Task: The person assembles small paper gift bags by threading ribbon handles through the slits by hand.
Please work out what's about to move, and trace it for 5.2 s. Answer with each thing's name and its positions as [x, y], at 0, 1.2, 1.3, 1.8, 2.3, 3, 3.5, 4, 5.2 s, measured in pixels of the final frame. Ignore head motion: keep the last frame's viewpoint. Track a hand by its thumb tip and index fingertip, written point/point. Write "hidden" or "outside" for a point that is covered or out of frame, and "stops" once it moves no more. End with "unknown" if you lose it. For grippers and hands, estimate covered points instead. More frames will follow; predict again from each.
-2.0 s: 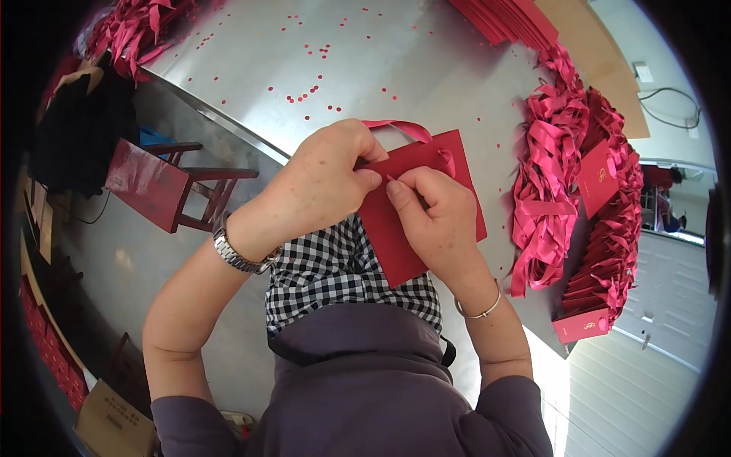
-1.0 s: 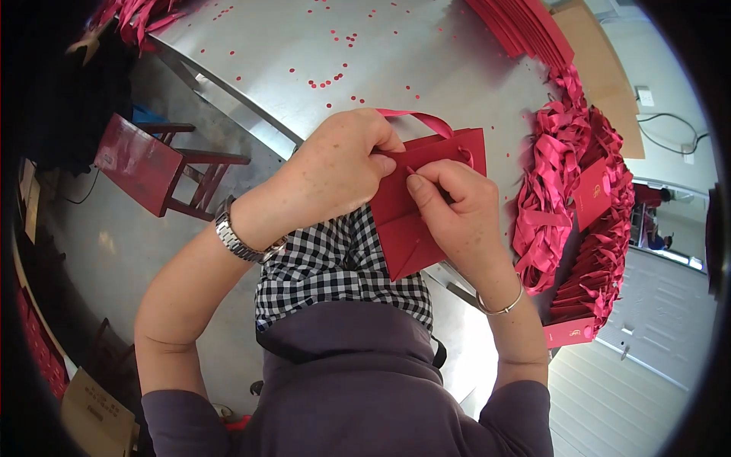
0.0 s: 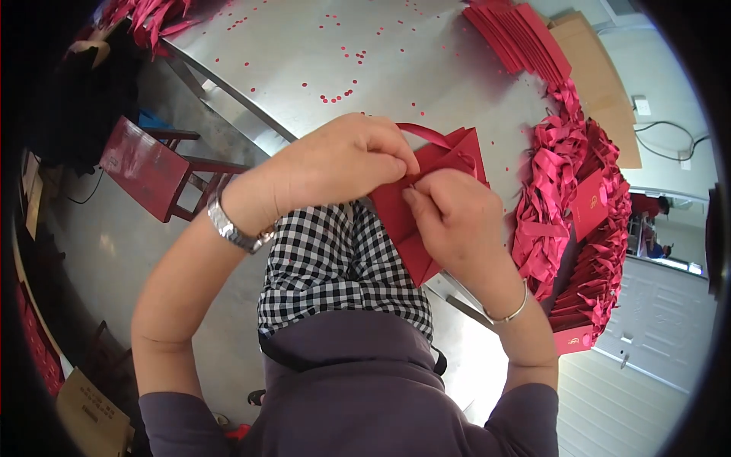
red paper gift bag with gold logo: [409, 211] [428, 176] [426, 163] [423, 161] [423, 160] [415, 161] [462, 144] [440, 176] [418, 211]
pink satin ribbon: [443, 143] [450, 156] [439, 150] [400, 138] [389, 137] [370, 140] [506, 82] [480, 109] [461, 118]
pink satin ribbon: hidden hidden hidden hidden hidden hidden hidden [517, 247] [532, 207]
left hand: [392, 163]/[406, 165] [366, 162]/[366, 158] [361, 159]/[360, 155] [281, 97]/[283, 96] [327, 100]/[326, 89] [248, 97]/[242, 65] [403, 229]/[430, 218] [417, 188]/[431, 156] [434, 162]/[438, 151]
right hand: [408, 194]/[423, 197] [426, 198]/[451, 205] [435, 199]/[457, 211] [415, 230]/[447, 226] [416, 232]/[447, 230] [378, 268]/[401, 191] [493, 165]/[497, 156] [522, 228]/[528, 222] [467, 181]/[473, 187]

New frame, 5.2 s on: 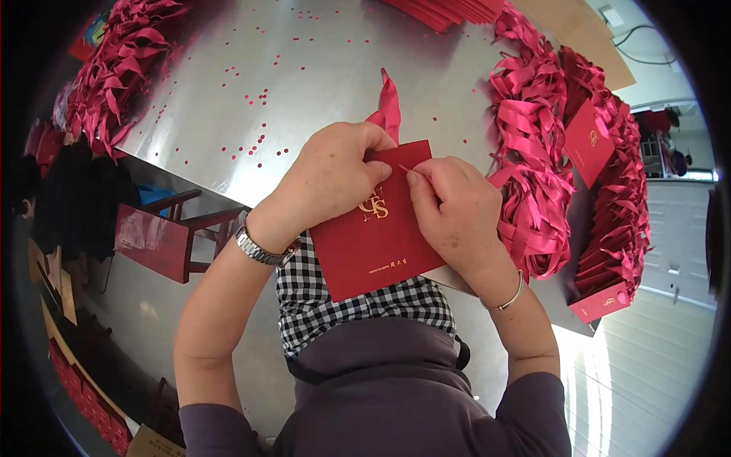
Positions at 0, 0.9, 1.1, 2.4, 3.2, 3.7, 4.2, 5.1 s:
red paper gift bag with gold logo: [375, 223] [382, 228] [378, 231] [384, 225] [381, 240] [385, 236] [388, 239] [372, 240]
pink satin ribbon: [388, 111] [384, 109] [378, 106] [318, 111] [385, 125] [391, 128] [390, 132] [375, 123]
pink satin ribbon: [500, 178] [495, 180] [433, 187] [408, 177] [412, 186] [452, 205] [463, 212] [404, 179]
left hand: [377, 166]/[382, 152] [374, 158]/[385, 148] [378, 153]/[393, 149] [345, 159]/[351, 155] [297, 119]/[303, 96] [329, 203]/[327, 185] [332, 208]/[328, 190] [330, 207]/[329, 194]
right hand: [414, 176]/[425, 179] [399, 172]/[409, 149] [403, 180]/[417, 156] [391, 193]/[409, 157] [411, 170]/[410, 166] [530, 154]/[528, 157] [535, 156]/[535, 153] [368, 215]/[371, 203]

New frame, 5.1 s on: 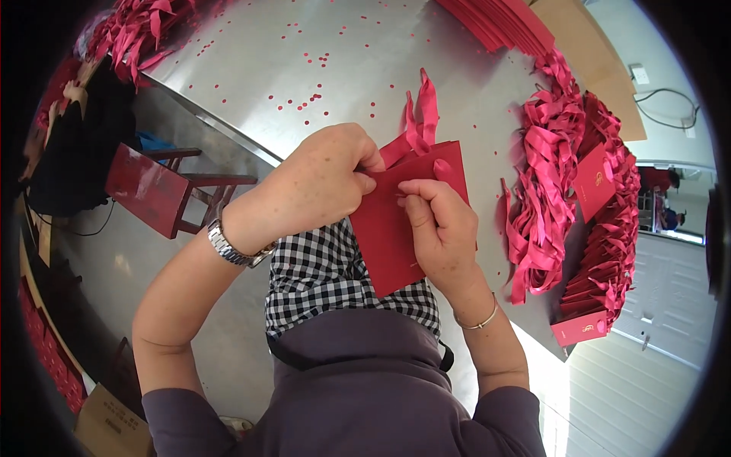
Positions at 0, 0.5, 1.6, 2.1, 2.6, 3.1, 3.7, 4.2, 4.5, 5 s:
red paper gift bag with gold logo: [397, 223] [394, 222] [396, 220] [384, 221] [392, 225] [391, 228] [388, 230] [416, 217] stops
pink satin ribbon: [426, 114] [430, 114] [429, 110] [423, 111] [423, 107] [439, 115] [413, 116] [406, 111] stops
pink satin ribbon: [443, 171] [444, 166] [447, 160] [438, 160] [404, 119] [453, 174] [453, 190] [454, 185] [397, 187] [387, 178]
left hand: [363, 183]/[364, 170] [360, 168]/[367, 162] [367, 165]/[369, 159] [363, 164]/[367, 160] [363, 161]/[362, 158] [374, 173]/[374, 173] [358, 194]/[373, 190] [361, 189]/[365, 190] [273, 102]/[274, 98] [301, 75]/[297, 69]
right hand: [401, 198]/[406, 187] [396, 192]/[399, 182] [397, 179]/[408, 182] [385, 176]/[395, 186] [373, 184]/[390, 163] [375, 197]/[398, 180] [381, 214]/[388, 191] [418, 233]/[458, 201] [416, 239]/[485, 188] [416, 239]/[448, 191]

